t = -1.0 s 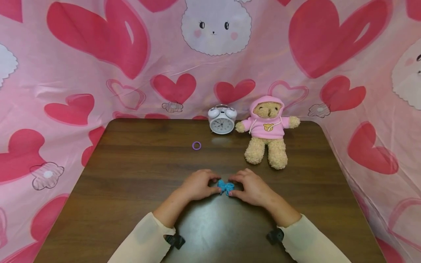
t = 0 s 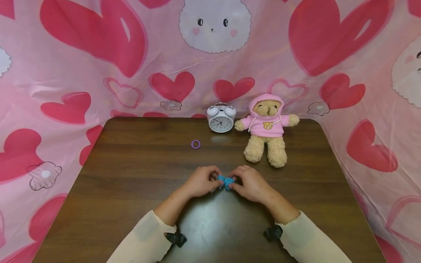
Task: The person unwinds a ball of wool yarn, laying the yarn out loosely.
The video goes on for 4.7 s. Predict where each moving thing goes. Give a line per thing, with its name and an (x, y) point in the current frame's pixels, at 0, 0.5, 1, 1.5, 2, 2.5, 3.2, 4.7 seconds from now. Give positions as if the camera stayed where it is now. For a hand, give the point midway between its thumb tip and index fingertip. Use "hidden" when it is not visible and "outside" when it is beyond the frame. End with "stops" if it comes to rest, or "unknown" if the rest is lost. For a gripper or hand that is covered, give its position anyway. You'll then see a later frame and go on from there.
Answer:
blue wool yarn ball: (226, 182) (224, 170) (223, 165) (224, 162) (225, 161) (225, 161) (220, 169) (209, 168)
left hand: (222, 182) (220, 171) (218, 166) (221, 166) (221, 162) (220, 161) (216, 166) (203, 166)
right hand: (229, 183) (228, 172) (227, 173) (227, 170) (229, 167) (231, 168) (232, 170) (242, 171)

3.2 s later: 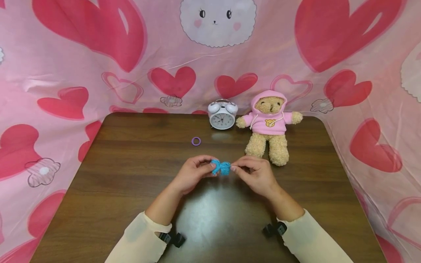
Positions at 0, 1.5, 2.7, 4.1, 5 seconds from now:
blue wool yarn ball: (221, 167) (210, 167) (198, 159) (191, 160) (183, 158)
left hand: (216, 165) (203, 164) (192, 159) (193, 160) (185, 160)
right hand: (233, 169) (243, 169) (256, 164) (259, 166) (272, 161)

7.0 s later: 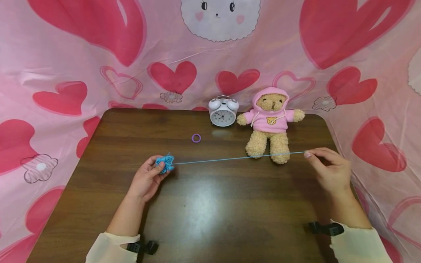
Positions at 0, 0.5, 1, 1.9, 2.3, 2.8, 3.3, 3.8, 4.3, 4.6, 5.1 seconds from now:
blue wool yarn ball: (165, 164) (158, 161) (145, 161) (118, 163) (107, 165) (95, 167) (102, 166) (110, 163) (117, 162) (122, 162) (134, 160)
left hand: (162, 161) (153, 159) (139, 158) (111, 160) (100, 162) (85, 164) (93, 164) (101, 160) (108, 159) (114, 159) (127, 157)
right hand: (310, 154) (318, 155) (332, 155) (349, 158) (352, 162) (350, 165) (339, 170) (337, 173) (342, 174) (336, 171) (318, 164)

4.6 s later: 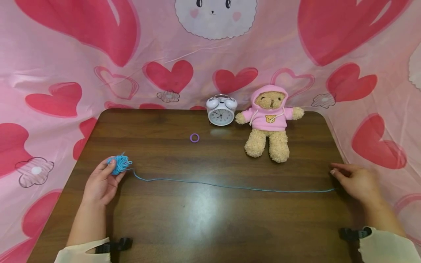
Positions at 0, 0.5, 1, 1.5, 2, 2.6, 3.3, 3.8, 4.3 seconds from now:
blue wool yarn ball: (120, 164) (131, 162) (145, 160) (159, 158) (174, 158) (189, 162) (200, 162) (197, 161) (195, 164)
left hand: (111, 161) (124, 159) (139, 156) (154, 154) (170, 154) (185, 157) (197, 158) (194, 156) (193, 157)
right hand: (336, 169) (317, 162) (295, 158) (273, 157) (250, 159) (231, 166) (205, 174) (212, 171) (225, 165)

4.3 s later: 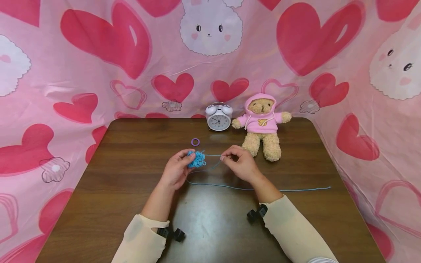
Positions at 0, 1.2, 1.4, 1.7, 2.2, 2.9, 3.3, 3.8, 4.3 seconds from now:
blue wool yarn ball: (196, 159) (182, 158) (179, 157) (173, 157) (166, 159) (165, 163) (163, 163) (155, 161) (149, 162)
left hand: (194, 154) (178, 153) (175, 153) (169, 153) (161, 155) (163, 158) (161, 158) (156, 157) (147, 158)
right hand: (222, 159) (253, 154) (257, 155) (265, 157) (280, 158) (292, 154) (301, 154) (314, 156) (323, 160)

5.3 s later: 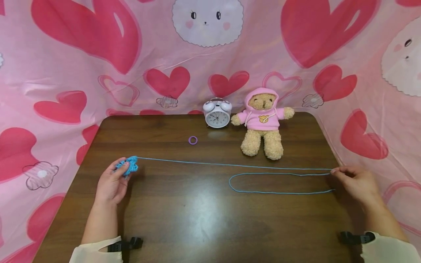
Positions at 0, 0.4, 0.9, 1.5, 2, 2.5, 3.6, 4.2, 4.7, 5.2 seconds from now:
blue wool yarn ball: (128, 166) (131, 166) (140, 166) (147, 165) (151, 163) (156, 161) (173, 158) (188, 161) (197, 162) (195, 162)
left hand: (125, 161) (127, 162) (137, 163) (144, 162) (147, 159) (153, 158) (173, 155) (187, 158) (197, 159) (196, 159)
right hand: (337, 173) (334, 178) (332, 180) (320, 169) (292, 161) (269, 159) (232, 159) (215, 162) (206, 160) (212, 157)

